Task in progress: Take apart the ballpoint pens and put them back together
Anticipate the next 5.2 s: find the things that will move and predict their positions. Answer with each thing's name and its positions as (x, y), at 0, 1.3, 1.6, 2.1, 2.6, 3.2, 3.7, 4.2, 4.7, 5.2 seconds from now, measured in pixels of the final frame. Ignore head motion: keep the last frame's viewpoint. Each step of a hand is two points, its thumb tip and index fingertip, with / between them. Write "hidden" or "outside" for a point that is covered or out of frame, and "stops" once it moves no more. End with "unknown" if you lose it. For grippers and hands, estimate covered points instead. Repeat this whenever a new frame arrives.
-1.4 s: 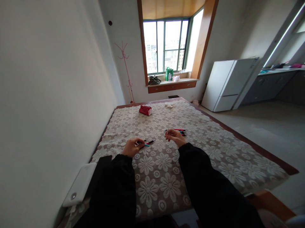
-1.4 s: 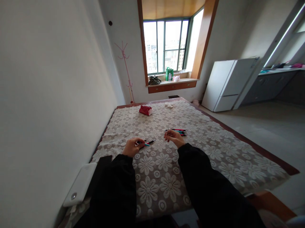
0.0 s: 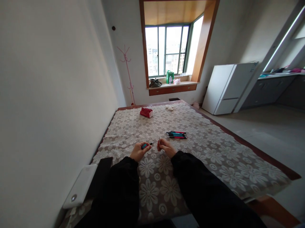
blue ballpoint pen: (144, 146) (150, 146) (152, 147) (153, 148) (152, 147) (157, 151) (157, 152) (156, 150) (154, 149) (156, 151)
left hand: (152, 146)/(150, 148) (154, 147)/(152, 147) (154, 148)/(154, 150) (155, 150)/(155, 152) (155, 150)/(155, 149) (159, 154)/(161, 153) (159, 154)/(162, 153) (158, 152)/(161, 147) (158, 150)/(160, 148) (159, 152)/(161, 153)
right hand: (159, 146)/(159, 145) (157, 143)/(157, 143) (156, 145)/(156, 145) (155, 147)/(155, 146) (162, 142)/(162, 140) (166, 137)/(166, 141) (167, 139)/(167, 144) (158, 143)/(152, 146) (156, 146)/(152, 138) (158, 141)/(156, 144)

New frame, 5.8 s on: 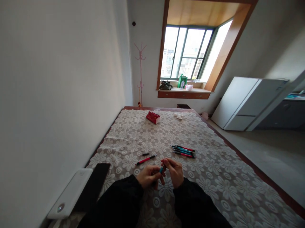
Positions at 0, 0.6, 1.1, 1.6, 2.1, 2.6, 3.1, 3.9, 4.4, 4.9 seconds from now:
blue ballpoint pen: (161, 171) (161, 171) (160, 171) (160, 169) (160, 172) (159, 168) (157, 166) (141, 153) (152, 161) (152, 162)
black pen grip tip: (146, 155) (146, 155) (146, 155) (146, 155) (146, 155) (146, 155) (146, 155) (154, 145) (165, 156) (165, 156)
left hand: (163, 174)/(164, 176) (164, 173)/(165, 176) (163, 174)/(165, 175) (163, 173)/(164, 174) (162, 174)/(164, 175) (162, 172)/(163, 172) (160, 169)/(162, 168) (144, 153)/(145, 151) (154, 164)/(155, 161) (154, 164)/(156, 160)
right hand: (165, 160)/(161, 162) (165, 159)/(163, 161) (164, 159)/(162, 162) (164, 159)/(162, 162) (163, 160)/(161, 162) (163, 160)/(160, 161) (161, 164)/(157, 160) (153, 146)/(152, 145) (168, 153)/(168, 150) (168, 153)/(168, 149)

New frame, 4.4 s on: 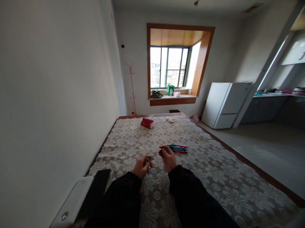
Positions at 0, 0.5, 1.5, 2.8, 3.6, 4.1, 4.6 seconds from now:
black pen grip tip: (161, 152) (161, 152) (159, 153) (155, 160) stops
right hand: (163, 149)/(163, 147) (163, 149)/(163, 146) (160, 151)/(161, 148) (155, 154)/(161, 163) (156, 154)/(156, 158) (156, 154)/(156, 157) (157, 154)/(153, 155)

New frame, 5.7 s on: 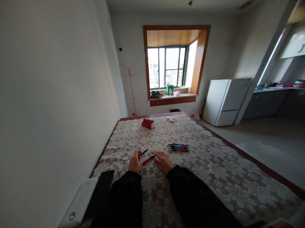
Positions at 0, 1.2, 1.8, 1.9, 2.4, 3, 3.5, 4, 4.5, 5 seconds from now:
blue ballpoint pen: (142, 154) (149, 159) (153, 161) (154, 161) (154, 160) (154, 159) (155, 159) (157, 157) (158, 155) (160, 153)
red ballpoint pen: (149, 160) (155, 157) (155, 163) (156, 163) (155, 162) (155, 161) (156, 160) (159, 157) (159, 156) (161, 154)
left hand: (140, 157)/(142, 152) (154, 160)/(153, 158) (157, 164)/(158, 160) (157, 163)/(158, 161) (156, 164)/(158, 161) (157, 163)/(159, 161) (157, 163)/(159, 162) (158, 165)/(159, 163) (157, 164)/(159, 163) (155, 160)/(156, 162)
right hand: (156, 160)/(151, 153) (154, 158)/(154, 156) (155, 157)/(152, 154) (154, 157)/(151, 154) (153, 158)/(151, 157) (154, 157)/(152, 157) (153, 159)/(151, 158) (157, 154)/(155, 155) (159, 152)/(158, 152) (162, 150)/(161, 150)

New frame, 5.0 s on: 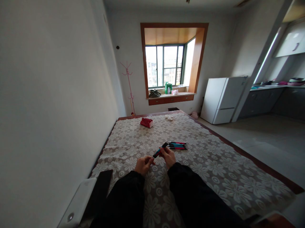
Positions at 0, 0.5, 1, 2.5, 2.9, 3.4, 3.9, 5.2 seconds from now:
blue ballpoint pen: (159, 151) (159, 152) (160, 153) (172, 153) hidden hidden hidden hidden
bunch of ballpoint pens: (177, 146) (177, 146) (177, 146) (177, 146) (176, 147) (174, 145) (167, 149) (149, 156)
left hand: (154, 159)/(155, 161) (154, 160)/(155, 163) (148, 157)/(149, 157) (148, 159)/(149, 158) (148, 159)/(149, 158) (149, 159)/(150, 159) (149, 160)/(150, 159) (153, 159)/(151, 149)
right hand: (160, 148)/(159, 149) (160, 149)/(159, 150) (158, 150)/(158, 150) (178, 153)/(174, 151) (175, 152)/(172, 141) (177, 150)/(171, 142) (169, 152)/(164, 149) (145, 162)/(145, 159)

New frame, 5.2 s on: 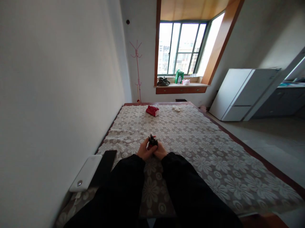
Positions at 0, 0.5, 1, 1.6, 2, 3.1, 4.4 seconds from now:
bunch of ballpoint pens: (152, 142) (149, 145) (142, 139) (138, 136) (137, 137) (136, 137) (134, 137)
left hand: (156, 147)/(155, 136) (157, 146)/(154, 146) (148, 139)/(146, 139) (137, 140)/(140, 133) (137, 140)/(139, 140) (141, 137)/(142, 136) (154, 148)/(154, 146)
right hand: (148, 148)/(148, 145) (145, 155)/(145, 143) (150, 148)/(150, 136) (152, 142)/(153, 136) (153, 142)/(154, 136) (157, 139)/(156, 136) (159, 147)/(159, 149)

